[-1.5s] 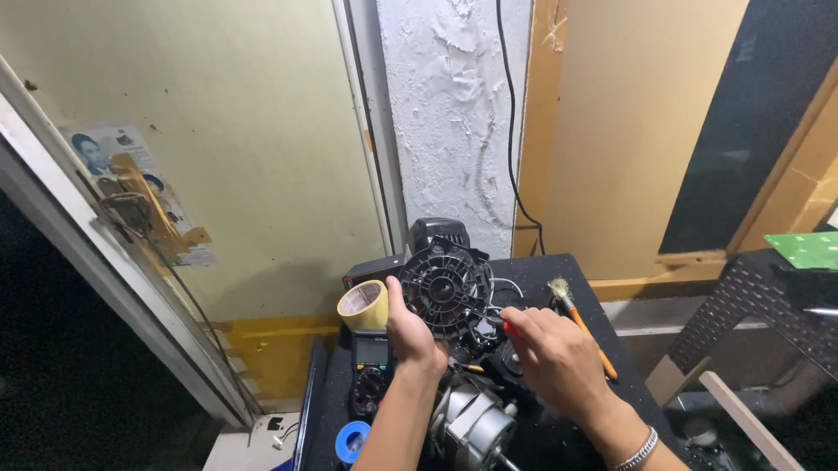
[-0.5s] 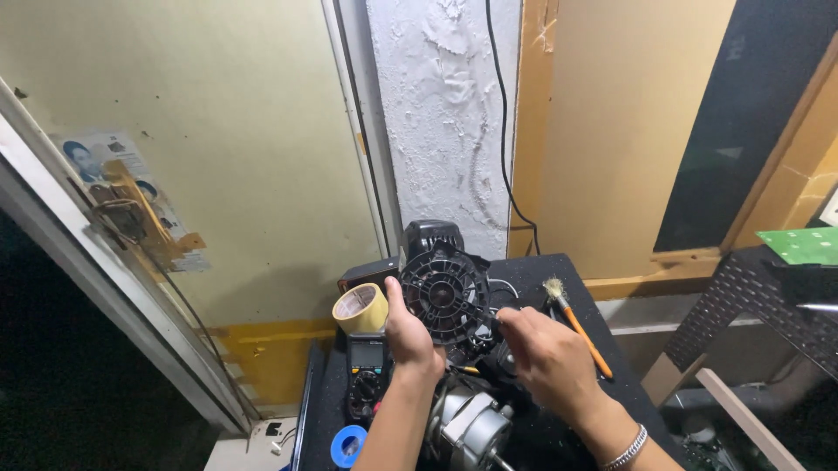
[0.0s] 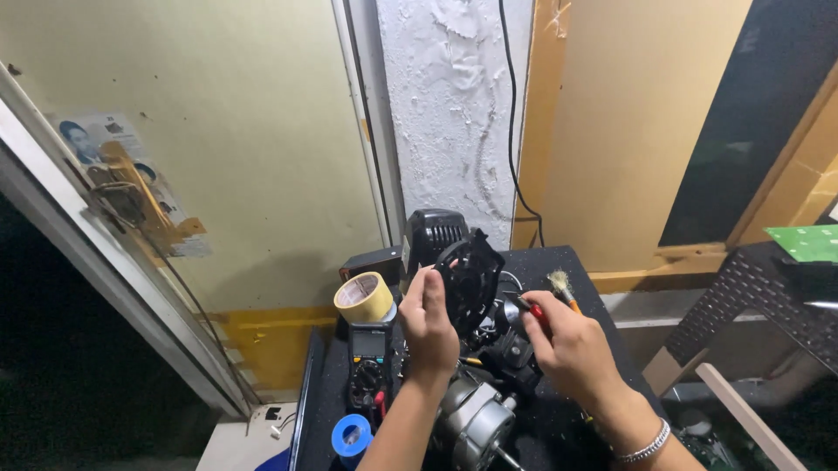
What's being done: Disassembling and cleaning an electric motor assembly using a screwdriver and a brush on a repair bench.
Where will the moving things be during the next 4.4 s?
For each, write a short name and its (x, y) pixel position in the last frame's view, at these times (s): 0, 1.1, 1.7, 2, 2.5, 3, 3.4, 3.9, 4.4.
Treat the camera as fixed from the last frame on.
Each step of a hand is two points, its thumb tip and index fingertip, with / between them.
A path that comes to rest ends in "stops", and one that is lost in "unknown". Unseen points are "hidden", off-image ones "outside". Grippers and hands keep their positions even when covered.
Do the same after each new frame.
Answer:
round black plastic motor cover: (469, 281) (491, 288) (493, 289) (490, 288) (479, 288) (468, 287) stops
red utility knife: (537, 313) (535, 402) (530, 406) (530, 400) (522, 401) (523, 395) (521, 399) (522, 394) (519, 404)
left hand: (428, 274)/(447, 303) (464, 293)/(484, 279) (466, 298)/(487, 282) (459, 297)/(481, 281) (444, 292)/(472, 276) (425, 285)/(453, 275) (420, 287)/(446, 272) (427, 289)/(455, 272) (427, 291)/(460, 275)
right hand: (528, 319)/(522, 303) (495, 330)/(516, 360) (494, 332)/(509, 359) (501, 330)/(513, 355) (482, 331)/(495, 359) (496, 338)/(508, 359) (488, 340)/(502, 363) (495, 335)/(506, 358) (480, 338)/(491, 363)

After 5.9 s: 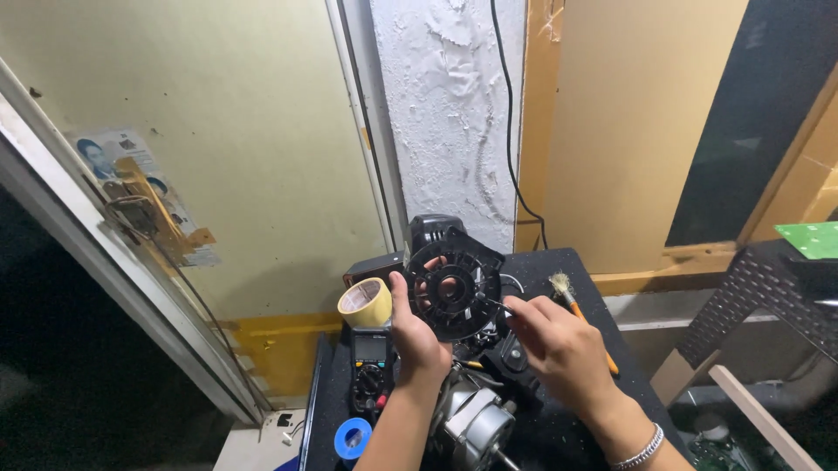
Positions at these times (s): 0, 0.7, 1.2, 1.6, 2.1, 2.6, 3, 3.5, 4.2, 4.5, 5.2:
round black plastic motor cover: (452, 285) (456, 290) (479, 291) (482, 291) (504, 280) (491, 284) (471, 273) (472, 276) stops
red utility knife: (513, 314) (533, 299) (546, 320) (550, 326) (553, 348) (550, 359) (544, 326) (549, 321) (539, 356) stops
left hand: (393, 274)/(439, 258) (399, 273)/(428, 259) (420, 266)/(453, 260) (428, 269)/(438, 262) (536, 338)/(473, 249) (530, 332)/(452, 250) (504, 306)/(430, 251) (501, 307)/(439, 260) stops
right hand: (513, 323)/(507, 301) (533, 309)/(523, 292) (512, 313)/(533, 339) (517, 311)/(540, 338) (542, 293)/(559, 319) (535, 295)/(553, 320) (525, 324)/(530, 309) (533, 319)/(533, 304) (535, 302)/(523, 311) (534, 304)/(523, 316) (536, 301)/(526, 317)

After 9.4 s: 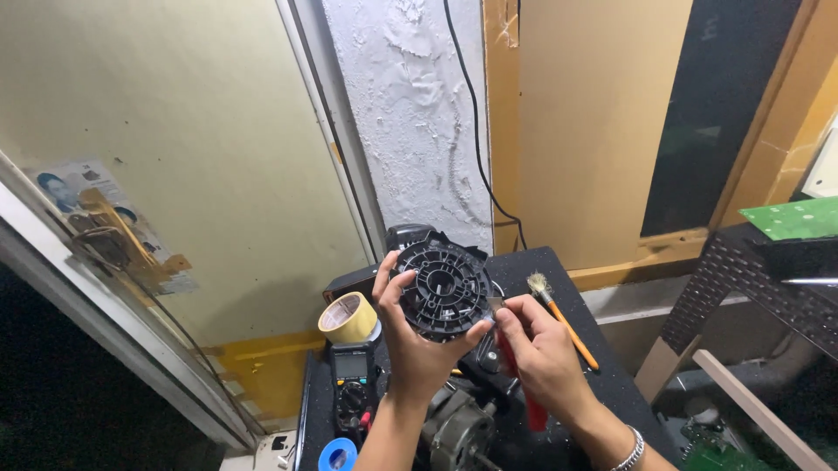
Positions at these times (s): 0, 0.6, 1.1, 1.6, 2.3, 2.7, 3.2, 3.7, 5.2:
round black plastic motor cover: (440, 283) (439, 281) (440, 282) (444, 280) (446, 278) (449, 280) (455, 280) stops
left hand: (485, 319)/(414, 277) (483, 320)/(411, 277) (487, 324)/(413, 278) (480, 332)/(418, 285) (478, 328)/(424, 295) (474, 329)/(425, 296) (477, 329)/(430, 298) stops

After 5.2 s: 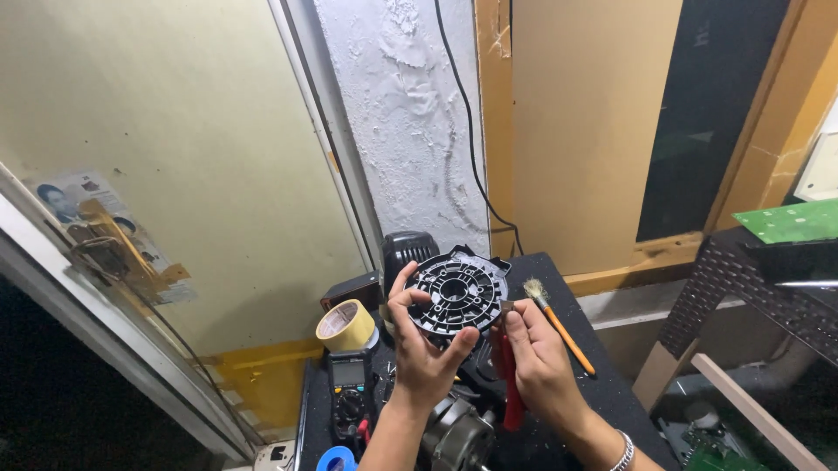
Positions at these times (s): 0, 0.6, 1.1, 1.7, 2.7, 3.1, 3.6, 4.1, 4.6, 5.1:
round black plastic motor cover: (454, 289) (447, 293) (446, 290) (446, 291) (446, 291) (446, 289) (447, 290) (449, 291) (464, 291) (468, 309)
red utility knife: (509, 366) (502, 374) (497, 377) (502, 377) (499, 379) (502, 373) (494, 380) (495, 382) (518, 349) (521, 332)
right hand: (508, 314)/(497, 333) (498, 321)/(491, 339) (492, 325)/(484, 342) (496, 322)/(492, 342) (493, 324)/(489, 345) (498, 322)/(490, 341) (485, 329)/(481, 348) (489, 329)/(491, 352) (492, 314)/(504, 323) (490, 295)/(497, 300)

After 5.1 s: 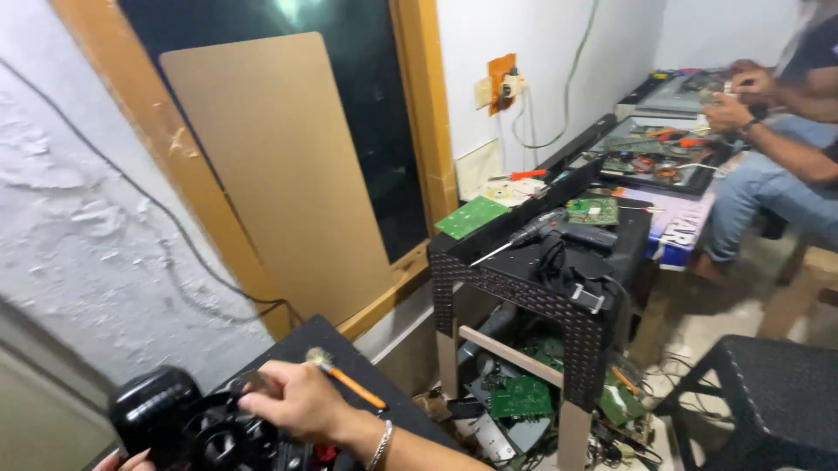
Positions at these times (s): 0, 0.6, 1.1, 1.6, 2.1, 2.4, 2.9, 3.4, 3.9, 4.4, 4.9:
round black plastic motor cover: (225, 432) (236, 448) (233, 446) (242, 417) (243, 432) (235, 437) (232, 427) (196, 447) (203, 429) (174, 456) (163, 466)
red utility knife: (291, 419) (307, 416) (293, 413) (311, 418) (308, 432) (310, 426) (307, 434) (275, 418) (283, 403) (278, 400) (271, 413)
right hand: (245, 403)/(256, 402) (273, 399)/(272, 390) (267, 398)/(264, 392) (279, 379)/(279, 370) (275, 388)/(272, 374) (280, 382)/(279, 367) (296, 355)/(278, 365) (265, 412)/(264, 393) (262, 405)/(261, 387) (268, 402)/(253, 386) (259, 426)/(246, 408)

